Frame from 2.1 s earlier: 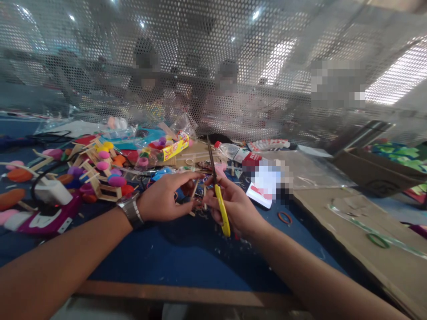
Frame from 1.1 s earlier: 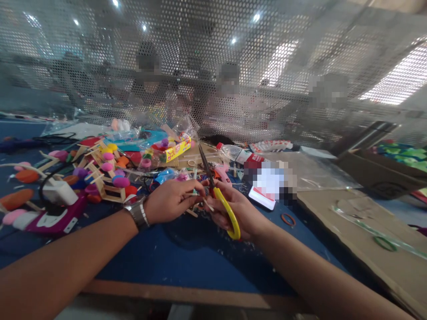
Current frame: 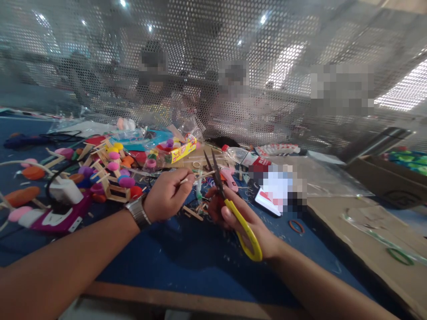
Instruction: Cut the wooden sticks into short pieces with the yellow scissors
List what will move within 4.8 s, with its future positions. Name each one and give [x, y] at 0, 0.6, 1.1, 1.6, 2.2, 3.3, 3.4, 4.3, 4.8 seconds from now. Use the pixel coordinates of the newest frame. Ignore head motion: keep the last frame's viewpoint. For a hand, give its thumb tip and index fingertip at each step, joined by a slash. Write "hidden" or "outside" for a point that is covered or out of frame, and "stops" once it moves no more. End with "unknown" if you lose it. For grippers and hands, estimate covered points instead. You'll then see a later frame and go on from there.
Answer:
right hand: [222, 207]/[207, 197] [216, 203]/[209, 201] [217, 205]/[208, 201] [219, 205]/[209, 201] [218, 204]/[208, 201] [213, 204]/[207, 200] [212, 202]/[205, 201] [217, 205]/[208, 204] [215, 204]/[208, 202]

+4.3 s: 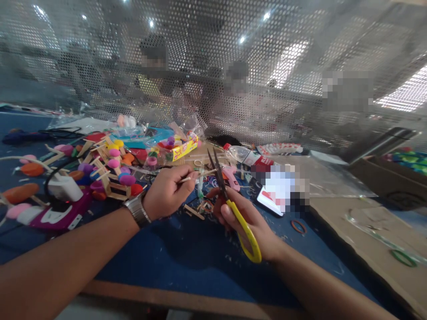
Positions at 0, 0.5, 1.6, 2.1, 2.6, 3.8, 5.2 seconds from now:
yellow and red handled scissors: [225, 197] [225, 196] [228, 195] [226, 197] [226, 197] [239, 198] [226, 200]
short wooden stick: [187, 179] [187, 179] [187, 178] [187, 178] [186, 178] [217, 201] [209, 191]
left hand: [197, 174]/[186, 189] [197, 175]/[188, 188] [196, 175]/[191, 187] [196, 175]/[190, 187] [196, 174]/[188, 188] [225, 206]/[209, 220] [223, 194]/[217, 204]
right hand: [220, 205]/[210, 203] [218, 203]/[210, 201] [220, 201]/[212, 198] [217, 204]/[209, 200] [209, 203]/[211, 205] [211, 204]/[225, 193] [203, 211]/[220, 192]

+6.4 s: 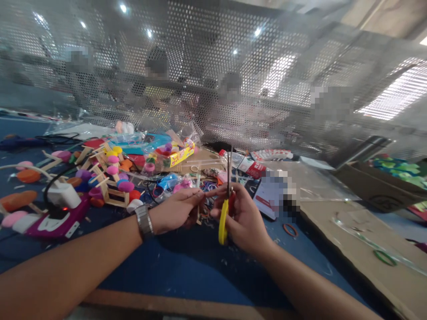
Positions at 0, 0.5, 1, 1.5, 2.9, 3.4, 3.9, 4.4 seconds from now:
yellow and red handled scissors: [227, 200] [223, 204] [239, 228] [244, 240] stops
short wooden stick: [199, 212] [193, 182] [188, 182] hidden hidden hidden hidden hidden
left hand: [213, 191]/[203, 207] [195, 180]/[192, 188] [190, 176]/[188, 185] [193, 177]/[191, 184] [193, 179]/[187, 177] [192, 178]/[187, 177] [215, 222]/[213, 184] [218, 219]/[209, 189]
right hand: [205, 210]/[218, 194] [225, 201]/[225, 191] [256, 225]/[248, 217] [266, 229]/[255, 209] [218, 213]/[217, 208] [235, 209]/[229, 194] [210, 214]/[193, 205] [209, 205]/[196, 209]

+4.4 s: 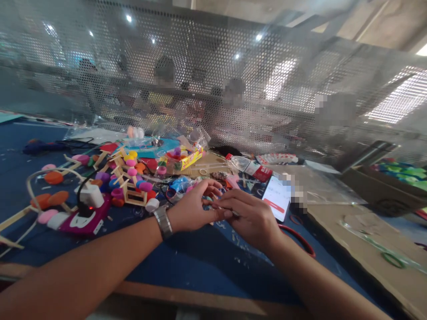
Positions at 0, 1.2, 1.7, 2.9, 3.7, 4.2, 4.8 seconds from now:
short wooden stick: hidden [213, 187] [212, 186] [211, 186] [212, 208] [224, 238] [221, 240]
short wooden stick: hidden hidden hidden [218, 224] [210, 253] stops
short wooden stick: hidden hidden hidden hidden [219, 210] [230, 213] hidden
left hand: [234, 218]/[222, 190] [220, 195]/[212, 180] [219, 193]/[211, 180] [217, 196]/[210, 177] [219, 223]/[215, 199] [229, 264]/[227, 230] [224, 265]/[229, 230]
right hand: [224, 205]/[212, 208] [230, 213]/[220, 201] [225, 210]/[223, 203] [215, 227]/[214, 218] [218, 216]/[223, 225] [240, 200]/[232, 213] [223, 200]/[221, 215]

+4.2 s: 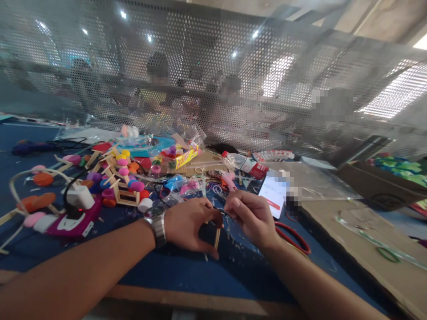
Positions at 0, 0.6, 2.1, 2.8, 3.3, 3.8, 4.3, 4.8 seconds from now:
short wooden stick: [223, 212] hidden [207, 239] stops
pair of long wooden chopsticks: hidden hidden hidden [253, 153] [242, 185] [249, 189] [246, 196] [231, 212]
clear plastic chopstick wrapper with green print: hidden hidden hidden [247, 157] [238, 186] [230, 192] [222, 195] [205, 197]
left hand: [223, 265]/[221, 230] [218, 265]/[223, 229] [226, 231]/[219, 220] [219, 202]/[206, 202] [215, 194]/[199, 206] [216, 197]/[200, 208] [217, 196]/[205, 203] [211, 198]/[205, 203]
right hand: [232, 199]/[225, 212] [215, 200]/[214, 215] [201, 148]/[202, 144] [235, 151]/[238, 159] [272, 173]/[253, 179] [241, 186]/[223, 195] [232, 199]/[211, 198] [221, 210]/[201, 204]

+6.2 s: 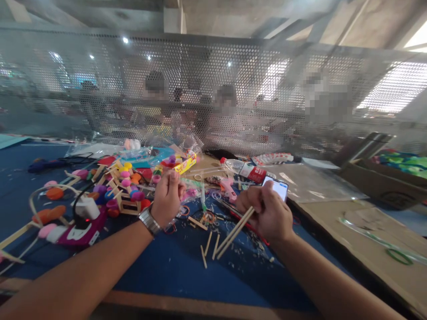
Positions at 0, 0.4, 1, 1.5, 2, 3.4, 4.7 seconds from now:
pair of long wooden chopsticks: [235, 232] [244, 251] [246, 260] [237, 219] [228, 207] [204, 182] [196, 188]
clear plastic chopstick wrapper with green print: [189, 188] [204, 189] [208, 207] [227, 168] [229, 171] hidden [239, 171]
left hand: [179, 170]/[179, 186] [194, 180]/[191, 191] [206, 195]/[199, 202] [197, 186]/[195, 177] [209, 197]/[206, 201] [203, 190]/[201, 196] [199, 188]/[197, 192]
right hand: [269, 180]/[257, 212] [254, 188]/[236, 218] [246, 191]/[228, 219] [254, 173]/[234, 188] [255, 171]/[233, 182] [276, 218]/[273, 222] [239, 178]/[237, 185]

